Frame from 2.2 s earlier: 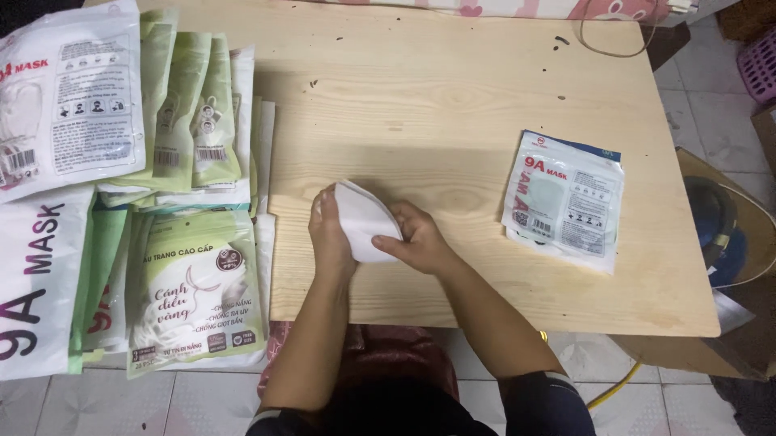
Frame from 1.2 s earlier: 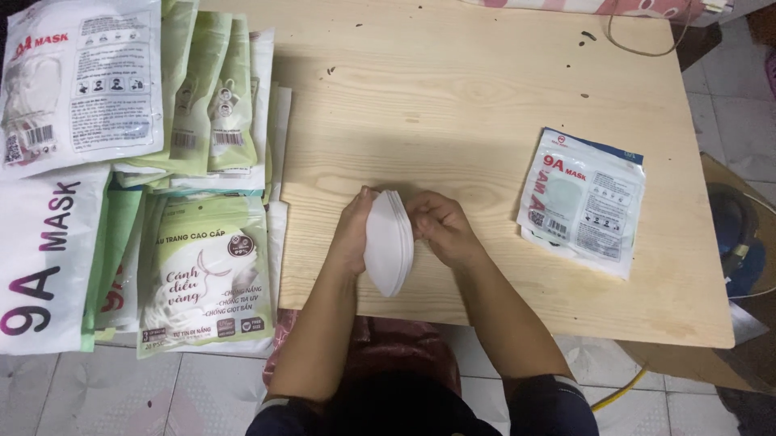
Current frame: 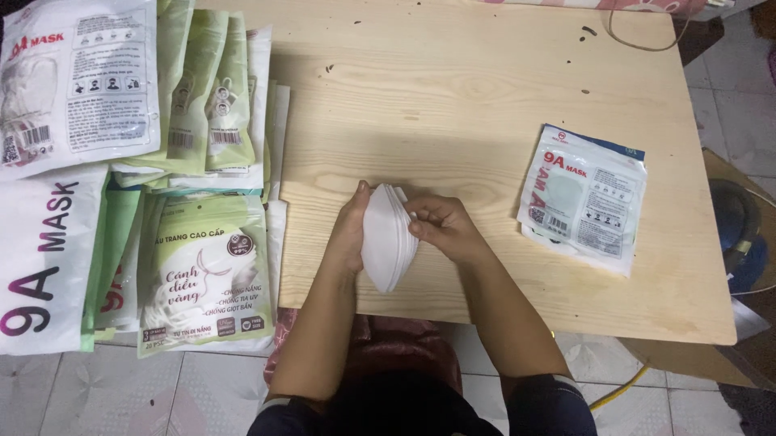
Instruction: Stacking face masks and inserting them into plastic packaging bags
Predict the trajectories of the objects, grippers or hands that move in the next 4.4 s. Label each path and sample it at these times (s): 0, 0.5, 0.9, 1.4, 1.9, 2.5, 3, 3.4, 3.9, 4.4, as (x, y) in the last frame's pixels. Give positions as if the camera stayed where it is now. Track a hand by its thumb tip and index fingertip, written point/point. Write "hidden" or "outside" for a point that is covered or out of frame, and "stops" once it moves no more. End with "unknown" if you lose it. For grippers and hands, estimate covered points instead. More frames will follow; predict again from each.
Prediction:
right hand: (408, 223)/(397, 206) (408, 217)/(399, 201) (406, 229)/(396, 201) (405, 231)/(395, 201) (405, 221)/(395, 205) (405, 220)/(396, 188) (406, 223)/(397, 195) (406, 224)/(397, 199) (404, 220)/(397, 193) (406, 224)/(400, 185)

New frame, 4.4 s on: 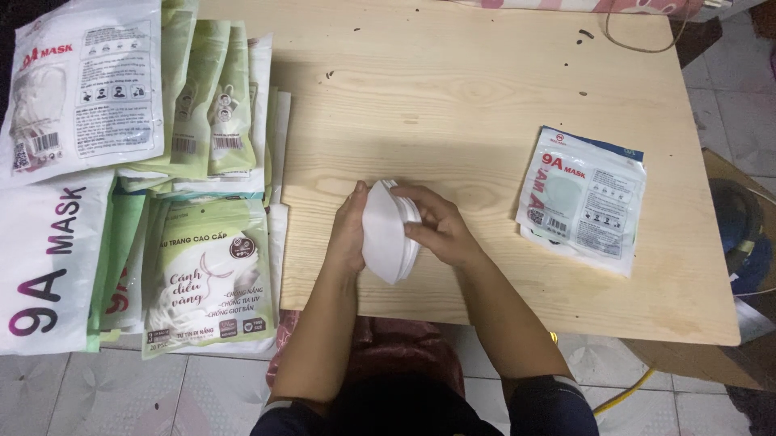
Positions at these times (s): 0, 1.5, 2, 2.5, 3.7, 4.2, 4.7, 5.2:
stack of white face masks: (389, 231) (412, 189) (390, 172) (505, 167) (455, 243) (446, 239) (425, 226) (409, 226)
white 9A MASK plastic bag: (582, 199) (582, 199) (583, 142) (376, 202) (379, 191) (397, 210) (397, 215) (405, 221)
left hand: (362, 183)/(382, 192) (528, 230)/(533, 231) (453, 179)/(461, 167) (316, 215)/(302, 203) (399, 232)/(392, 202) (420, 245)/(420, 224) (421, 249)/(423, 227) (435, 268)/(437, 243)
right hand: (402, 226)/(397, 188) (444, 185)/(441, 177) (446, 172)/(451, 156) (519, 180)/(530, 160) (486, 250)/(485, 229) (464, 247)/(463, 229) (449, 259)/(448, 254) (444, 248)/(440, 249)

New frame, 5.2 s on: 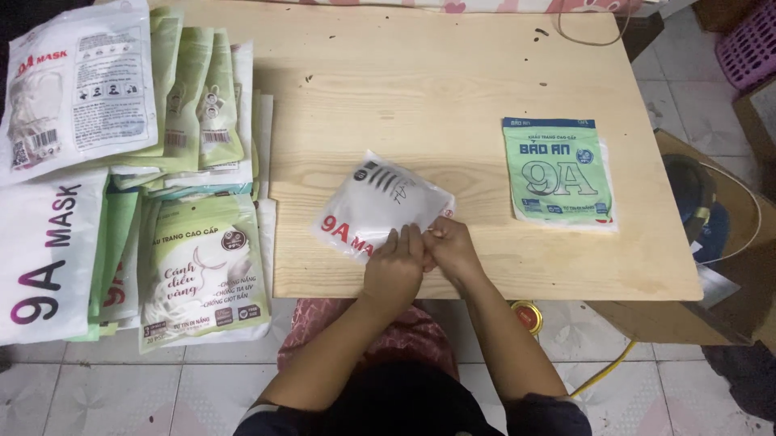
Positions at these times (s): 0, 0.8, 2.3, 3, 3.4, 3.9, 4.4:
stack of white face masks: (388, 213) (381, 224) (386, 275) (393, 276) (360, 277) (352, 275) (240, 265)
white 9A MASK plastic bag: (384, 211) (378, 222) (402, 265) (407, 267) (371, 266) (359, 263) (244, 254)
left hand: (414, 249)/(415, 226) (399, 307)/(406, 267) (340, 284)/(322, 241) (352, 301)/(342, 250) (348, 272)/(348, 269) (279, 283)/(252, 264) (122, 384)/(85, 370)
right hand: (423, 233)/(420, 235) (443, 218)/(427, 209) (435, 257)/(436, 236) (437, 254)/(441, 237) (417, 295)/(415, 272) (390, 284)/(389, 262) (270, 259)/(274, 239)

